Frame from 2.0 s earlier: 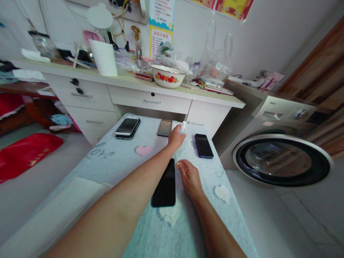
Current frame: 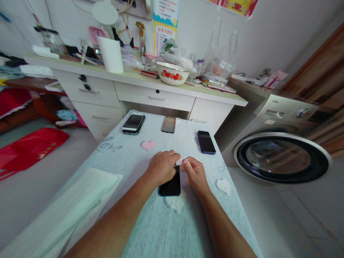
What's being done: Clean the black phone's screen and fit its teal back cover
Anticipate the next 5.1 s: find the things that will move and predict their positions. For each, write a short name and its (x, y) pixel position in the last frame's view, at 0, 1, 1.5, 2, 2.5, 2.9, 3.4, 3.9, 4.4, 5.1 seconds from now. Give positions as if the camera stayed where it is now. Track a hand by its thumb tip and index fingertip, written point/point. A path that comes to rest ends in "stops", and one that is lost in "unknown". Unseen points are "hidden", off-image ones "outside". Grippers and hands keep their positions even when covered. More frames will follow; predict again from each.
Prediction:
small clear spray bottle: (175, 163) (172, 156) (161, 153) (164, 155) (164, 155) (169, 162) stops
clear spray bottle cap: (181, 163) (189, 158) stops
small orange cleaning cloth: (182, 168) hidden hidden (187, 177) (186, 177) stops
left hand: (171, 167)/(176, 165) (171, 163)/(176, 154) (164, 160)/(162, 145) (165, 162)/(166, 146) (165, 163)/(167, 146) (169, 168)/(176, 153) stops
right hand: (184, 160)/(183, 169) (189, 159)/(193, 163) (190, 158)/(193, 162) (183, 159)/(181, 157) (182, 158)/(179, 158) (183, 157)/(180, 157) (182, 158)/(178, 158) stops

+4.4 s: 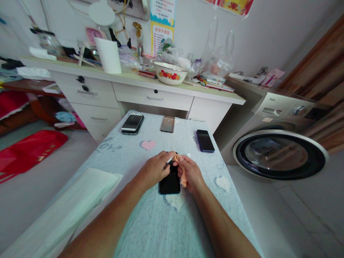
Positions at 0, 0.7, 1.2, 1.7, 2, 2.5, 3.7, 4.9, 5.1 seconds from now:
small clear spray bottle: (167, 163) (167, 163) (166, 162) (165, 158) (167, 158) (170, 159) (172, 160) (183, 125) (184, 125)
clear spray bottle cap: (189, 155) (189, 155) (189, 155) (189, 155) (189, 155) (186, 152) (178, 156) (185, 121) (187, 121)
small orange cleaning cloth: (183, 173) (184, 174) (184, 174) (195, 169) (193, 172) (190, 170) (184, 178) (189, 171) (190, 171)
left hand: (167, 166)/(176, 155) (166, 166)/(175, 154) (165, 166)/(173, 152) (167, 164)/(165, 154) (168, 163)/(169, 153) (170, 165)/(174, 152) (170, 165)/(175, 156) (187, 130)/(186, 125) (188, 129)/(187, 125)
right hand: (179, 157)/(176, 158) (179, 157)/(177, 158) (180, 157)/(177, 158) (193, 152)/(192, 159) (190, 155)/(190, 151) (187, 153)/(186, 151) (179, 159)/(176, 154) (187, 156)/(186, 156) (187, 156)/(186, 156)

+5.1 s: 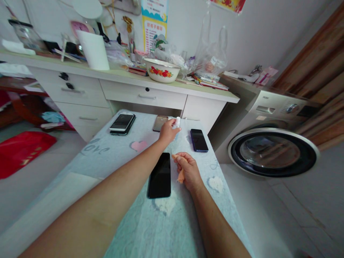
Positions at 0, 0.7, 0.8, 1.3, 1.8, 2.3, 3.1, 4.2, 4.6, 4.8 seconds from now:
small orange cleaning cloth: (181, 173) (171, 160) (170, 159) (167, 162) (164, 164) (155, 177) (151, 180) (155, 154) (151, 174) (152, 179)
left hand: (181, 128)/(179, 124) (159, 143)/(159, 137) (157, 148)/(157, 142) (152, 158)/(157, 150) (151, 156)/(157, 150) (150, 156)/(156, 150) (149, 155)/(156, 149) (146, 156)/(153, 147) stops
right hand: (178, 157)/(177, 157) (172, 160)/(170, 159) (172, 160)/(169, 159) (170, 162)/(164, 161) (165, 166)/(161, 164) (158, 179)/(152, 180) (154, 182)/(149, 184) (155, 155)/(154, 157) (154, 175)/(150, 178) (154, 180)/(151, 185)

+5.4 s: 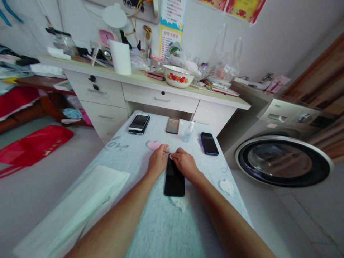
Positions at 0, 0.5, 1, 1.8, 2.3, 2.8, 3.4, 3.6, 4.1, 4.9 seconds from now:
small orange cleaning cloth: (171, 157) (169, 185) (179, 173) (171, 172) (165, 189) (181, 187) (182, 155) (178, 155) (174, 162) (185, 170)
left hand: (163, 154)/(168, 147) (163, 154)/(169, 148) (163, 154)/(169, 148) (163, 155)/(169, 149) (163, 154)/(169, 149) (164, 155)/(170, 149) (164, 156)/(170, 150) (164, 156)/(170, 150) (165, 156)/(171, 153) (175, 162)/(178, 160)
right hand: (172, 157)/(170, 159) (173, 187)/(169, 192) (182, 175)/(177, 178) (173, 174)/(169, 177) (169, 192)/(164, 196) (184, 189)/(178, 192) (182, 155)/(179, 156) (179, 155)/(176, 157) (175, 163)/(173, 163) (181, 161)/(181, 160)

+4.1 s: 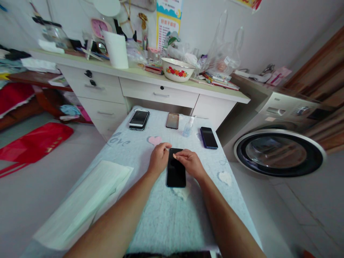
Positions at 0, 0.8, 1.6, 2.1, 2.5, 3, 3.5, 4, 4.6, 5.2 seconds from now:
small orange cleaning cloth: (175, 156) (186, 163) (185, 161) (185, 159) (185, 165) (178, 157) (176, 164) (177, 172) (182, 152) (172, 149)
left hand: (166, 150)/(171, 148) (176, 156)/(179, 154) (176, 154)/(177, 155) (177, 153)/(178, 153) (176, 153)/(177, 151) (169, 152)/(173, 150) (165, 153)/(170, 150) stops
right hand: (176, 157)/(174, 157) (181, 155)/(181, 154) (179, 159)/(179, 153) (180, 158)/(180, 148) (180, 157)/(179, 156) (180, 157)/(177, 157) (178, 165)/(175, 166) (179, 173)/(175, 175) (184, 152)/(180, 152) (174, 150)/(171, 150)

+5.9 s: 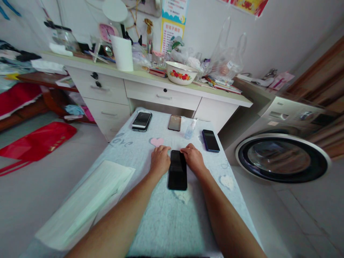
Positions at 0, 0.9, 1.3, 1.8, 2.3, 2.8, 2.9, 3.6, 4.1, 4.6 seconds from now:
small orange cleaning cloth: (182, 151) (171, 165) (169, 184) (174, 161) (178, 159) (174, 186) (176, 187) (180, 188) (186, 175) (178, 186)
right hand: (182, 151)/(179, 152) (173, 166)/(170, 168) (174, 184)/(170, 189) (176, 162)/(172, 163) (179, 159)/(176, 160) (180, 188)/(175, 192) (181, 189)/(177, 193) (184, 191)/(180, 195) (188, 176)/(184, 176) (182, 188)/(179, 192)

